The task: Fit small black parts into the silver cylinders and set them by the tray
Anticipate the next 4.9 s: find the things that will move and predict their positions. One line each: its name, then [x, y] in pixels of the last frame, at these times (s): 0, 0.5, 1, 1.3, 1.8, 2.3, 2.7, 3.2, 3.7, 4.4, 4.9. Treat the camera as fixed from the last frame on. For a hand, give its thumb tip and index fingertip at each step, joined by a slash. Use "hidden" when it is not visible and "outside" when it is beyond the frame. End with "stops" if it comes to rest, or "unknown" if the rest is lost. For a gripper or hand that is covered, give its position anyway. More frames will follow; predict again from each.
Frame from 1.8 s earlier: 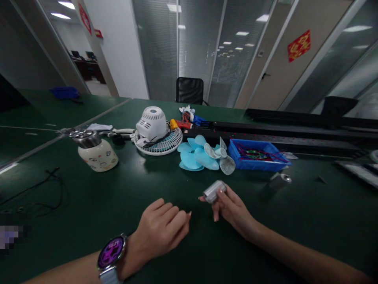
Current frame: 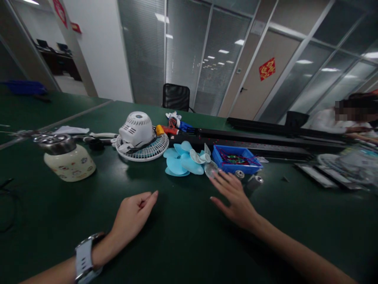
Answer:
silver metal cylinder: [255, 183] [255, 182] [256, 182] [256, 182] [221, 222] [178, 229] [180, 229] [196, 229] [203, 213] [201, 211] [199, 211]
left hand: [158, 194]/[145, 211] [158, 194]/[144, 211] [158, 194]/[145, 211] [159, 195]/[144, 212] [164, 206]/[153, 221] [173, 244]/[191, 237] [174, 230]/[181, 229] [151, 233]/[159, 217] [153, 237]/[161, 214] [144, 211]/[150, 209] [145, 212]/[150, 211]
right hand: [213, 201]/[209, 178] [237, 185]/[237, 167] [238, 187]/[238, 169] [252, 184]/[261, 169] [219, 231]/[217, 209] [176, 247]/[176, 228] [173, 252]/[171, 226] [192, 245]/[188, 220] [203, 198]/[189, 212] stops

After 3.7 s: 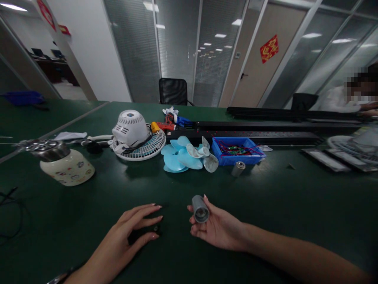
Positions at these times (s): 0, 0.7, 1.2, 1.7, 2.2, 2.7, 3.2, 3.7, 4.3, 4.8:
silver metal cylinder: [200, 209] [198, 207] [197, 207] [195, 208] [194, 209] [192, 211] [192, 212] [192, 213] [192, 212] [194, 209]
left hand: [153, 234]/[161, 211] [141, 210]/[149, 208] [143, 211]/[150, 209] [141, 212]/[151, 210] [162, 241]/[177, 217] [170, 236]/[184, 213] [171, 235]/[182, 218] [171, 231]/[182, 218] [167, 233]/[180, 226] [169, 241]/[172, 244]
right hand: [201, 193]/[188, 208] [202, 192]/[188, 208] [202, 194]/[187, 210] [200, 198]/[184, 210] [199, 206]/[186, 208] [199, 208]/[187, 210] [199, 207]/[186, 210] [198, 209]/[186, 211] [198, 207]/[186, 211] [199, 200]/[185, 209]

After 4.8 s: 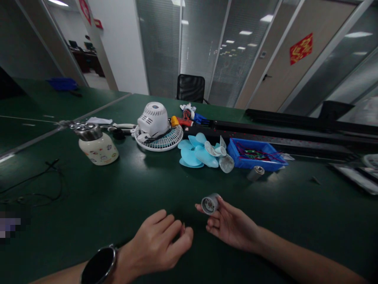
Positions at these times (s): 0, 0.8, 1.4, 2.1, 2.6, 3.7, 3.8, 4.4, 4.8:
silver metal cylinder: [211, 204] [218, 201] [207, 221] [263, 186] [272, 178] stops
small black ring part: [172, 215] [172, 215] [172, 215] hidden hidden [281, 174] [283, 172] [276, 173] hidden
left hand: [187, 229]/[189, 233] [172, 204]/[168, 217] [168, 201]/[165, 219] [174, 203]/[170, 216] [173, 200]/[169, 214] [171, 194]/[168, 207] [171, 194]/[167, 208] [171, 197]/[166, 212] [172, 198]/[166, 213]
right hand: [216, 197]/[200, 204] [212, 213]/[210, 192] [208, 228]/[200, 207] [254, 188]/[253, 181] [268, 183]/[285, 174] [289, 175]/[285, 172] [291, 173]/[286, 170] [278, 172]/[275, 173] [276, 178]/[284, 163]

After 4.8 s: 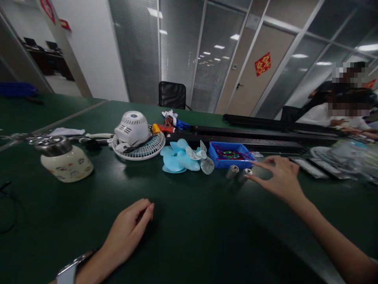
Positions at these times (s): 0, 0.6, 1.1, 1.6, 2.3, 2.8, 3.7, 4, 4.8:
silver metal cylinder: [232, 172] [230, 172] [172, 230] [174, 230] [186, 212] [186, 203] [186, 211] [187, 205] [193, 191]
left hand: [154, 207]/[149, 223] [154, 207]/[150, 223] [161, 233]/[175, 227] [161, 221]/[151, 203] [152, 210]/[160, 200] [149, 207]/[153, 221] [154, 209]/[149, 226] [156, 214]/[149, 231] [157, 216]/[150, 232]
right hand: [247, 175]/[252, 161] [230, 173]/[234, 169] [174, 243]/[173, 223] [174, 247]/[179, 227] [190, 199]/[179, 206] [189, 193]/[182, 199] [186, 225]/[185, 202] [187, 218]/[186, 198] [194, 181]/[185, 190]

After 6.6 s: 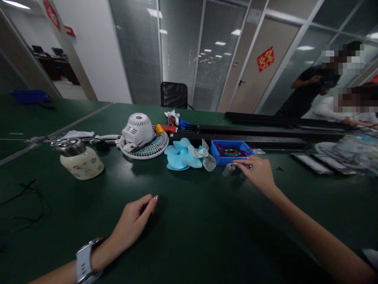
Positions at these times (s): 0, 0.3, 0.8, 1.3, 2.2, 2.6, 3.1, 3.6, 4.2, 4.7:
silver metal cylinder: hidden hidden hidden [248, 171] [182, 214] [187, 216] [196, 210] [200, 201] [195, 203] [245, 180]
small black ring part: hidden hidden hidden hidden [183, 213] [176, 214] [168, 215] stops
left hand: [159, 198]/[152, 214] [159, 199]/[151, 215] [158, 199]/[152, 214] [159, 200]/[152, 214] [183, 217]/[188, 207] [171, 213]/[176, 206] [155, 206]/[162, 195] [150, 202]/[155, 207] [151, 206]/[151, 218] [150, 207]/[150, 221]
right hand: [237, 161]/[235, 161] [234, 163]/[233, 163] [234, 166]/[238, 160] [242, 173]/[251, 161] [176, 230]/[176, 210] [183, 231]/[181, 213] [197, 209]/[188, 200] [202, 190]/[193, 200] [194, 213]/[189, 195] [241, 182]/[242, 173]

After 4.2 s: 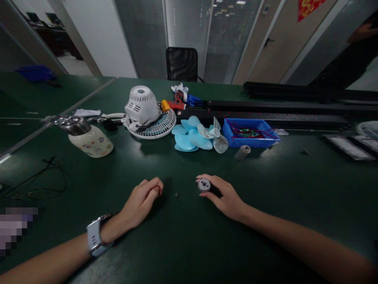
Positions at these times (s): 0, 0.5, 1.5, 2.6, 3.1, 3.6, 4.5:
silver metal cylinder: [204, 186] [262, 164] [273, 153] stops
small black ring part: [177, 194] [177, 194] [178, 196] [279, 149] [276, 149] [277, 148] hidden
right hand: [202, 195]/[198, 177] [256, 166]/[259, 156] [184, 196]/[180, 191] [282, 149]/[279, 149] [282, 149]/[280, 149] [283, 149]/[279, 147] [253, 158]/[261, 140]

